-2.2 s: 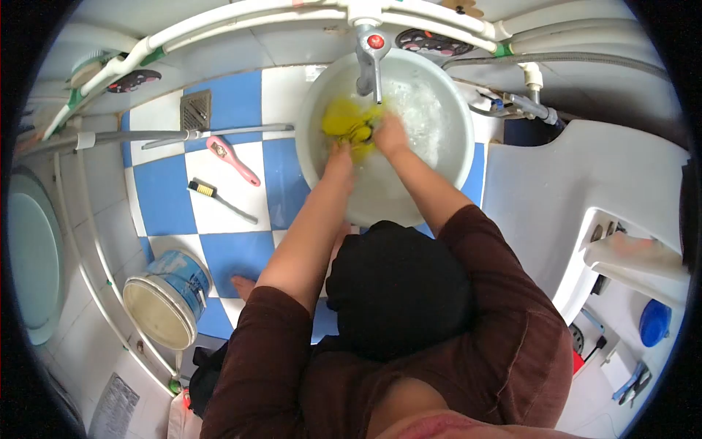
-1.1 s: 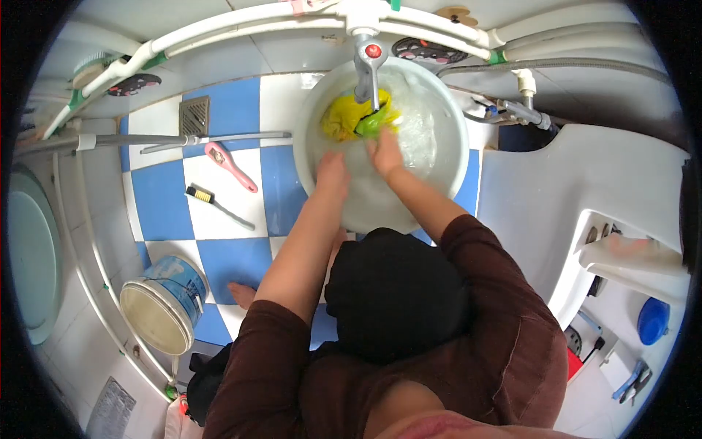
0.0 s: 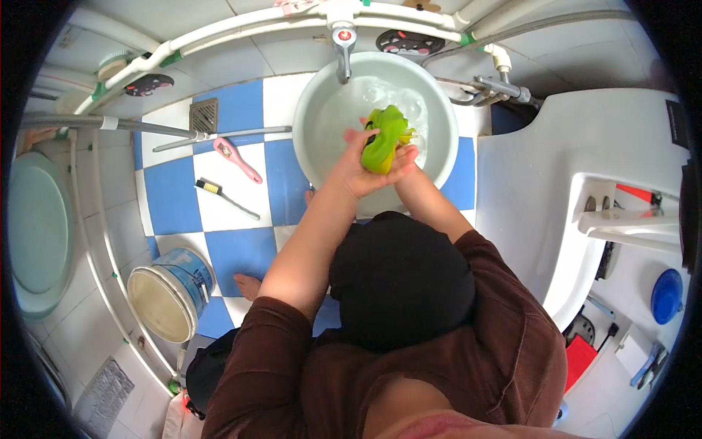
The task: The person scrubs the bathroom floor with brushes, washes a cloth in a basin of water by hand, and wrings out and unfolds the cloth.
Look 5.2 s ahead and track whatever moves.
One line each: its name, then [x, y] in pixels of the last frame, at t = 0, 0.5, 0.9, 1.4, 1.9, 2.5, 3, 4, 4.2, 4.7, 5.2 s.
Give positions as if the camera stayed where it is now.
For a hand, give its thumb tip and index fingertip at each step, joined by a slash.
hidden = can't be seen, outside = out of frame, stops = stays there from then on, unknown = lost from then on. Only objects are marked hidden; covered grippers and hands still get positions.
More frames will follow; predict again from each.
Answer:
yellow cloth with green star: [386, 138] [354, 122] [349, 137] [349, 133] [324, 152] [290, 121] [239, 223] [198, 233] [180, 263] [171, 317] [192, 303]
left hand: [378, 126]/[397, 133] [370, 146]/[361, 145] [346, 131]/[370, 140] [354, 139]/[358, 146] [328, 147]/[345, 151] [311, 141]/[302, 140] [271, 250]/[254, 234] [202, 243]/[183, 233] [185, 268]/[172, 258] [185, 326]/[183, 317] [203, 308]/[184, 303]
right hand: [392, 121]/[370, 117] [346, 102]/[348, 101] [367, 85]/[344, 90] [340, 92]/[328, 99] [311, 91]/[295, 100] [275, 75]/[272, 67] [250, 216]/[204, 200] [209, 231]/[209, 217] [190, 261]/[181, 247] [173, 306]/[153, 308] [192, 302]/[188, 294]

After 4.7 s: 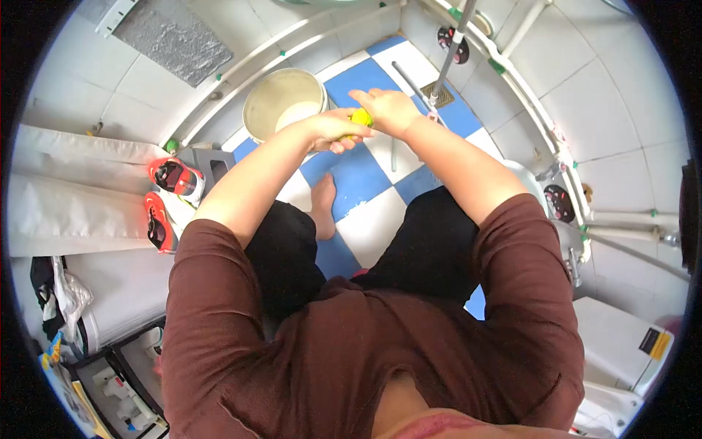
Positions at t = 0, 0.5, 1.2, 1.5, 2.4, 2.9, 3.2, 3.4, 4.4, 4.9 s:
yellow cloth with green star: [361, 117] [365, 136] [347, 97] [353, 84] [346, 96] [361, 81] [352, 96] [359, 123] [398, 139] [398, 134]
left hand: [373, 133]/[368, 129] [364, 147]/[351, 128] [347, 115]/[331, 100] [338, 82]/[348, 84] [286, 58]/[296, 56] [254, 58]/[262, 50] [276, 58]/[277, 45] [330, 68]/[333, 53] [351, 149]/[354, 138] [313, 94]/[315, 95]
right hand: [367, 118]/[358, 98] [374, 135]/[376, 130] [358, 89]/[365, 82] [371, 67]/[371, 52] [412, 45]/[394, 43] [464, 59]/[458, 51] [466, 91]/[463, 82] [427, 86]/[416, 62] [452, 48]/[433, 41] [519, 60]/[506, 52]

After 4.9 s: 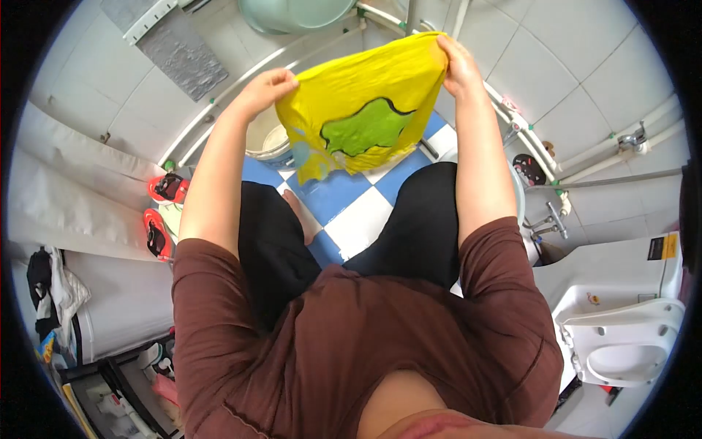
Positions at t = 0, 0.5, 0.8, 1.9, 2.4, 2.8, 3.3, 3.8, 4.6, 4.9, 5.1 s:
yellow cloth with green star: [362, 108] [366, 104] [384, 105] [316, 95] [328, 84] [348, 72] [361, 79] [372, 65] [358, 109] [345, 117] [341, 105]
left hand: [297, 86]/[298, 89] [310, 87]/[301, 95] [303, 88]/[294, 93] [273, 12]/[289, 16] [232, 31]/[240, 31] [237, 31]/[245, 29] [247, 10]/[255, 9] [250, 27]/[255, 22] [284, 42]/[286, 46] [330, 41]/[341, 53] [296, 46]/[312, 56]
right hand: [439, 37]/[431, 35] [461, 37]/[452, 35] [480, 38]/[471, 36] [400, 99]/[383, 116] [431, 67]/[427, 56] [460, 51]/[454, 44] [478, 49]/[473, 42] [498, 30]/[490, 27] [438, 42]/[433, 42] [339, 60]/[339, 57] [343, 54]/[341, 52]

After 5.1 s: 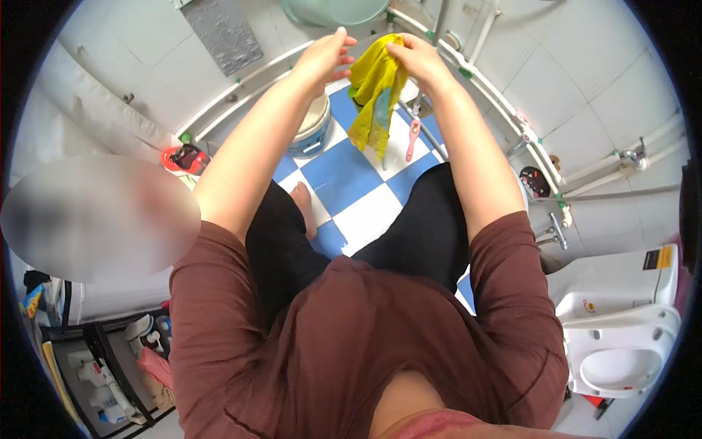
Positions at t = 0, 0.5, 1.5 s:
yellow cloth with green star: [375, 93] [361, 78] outside
left hand: [344, 33]/[355, 45] [346, 89]/[345, 72] [233, 5]/[241, 8]
right hand: [384, 48]/[380, 47] [370, 61]/[366, 59] outside

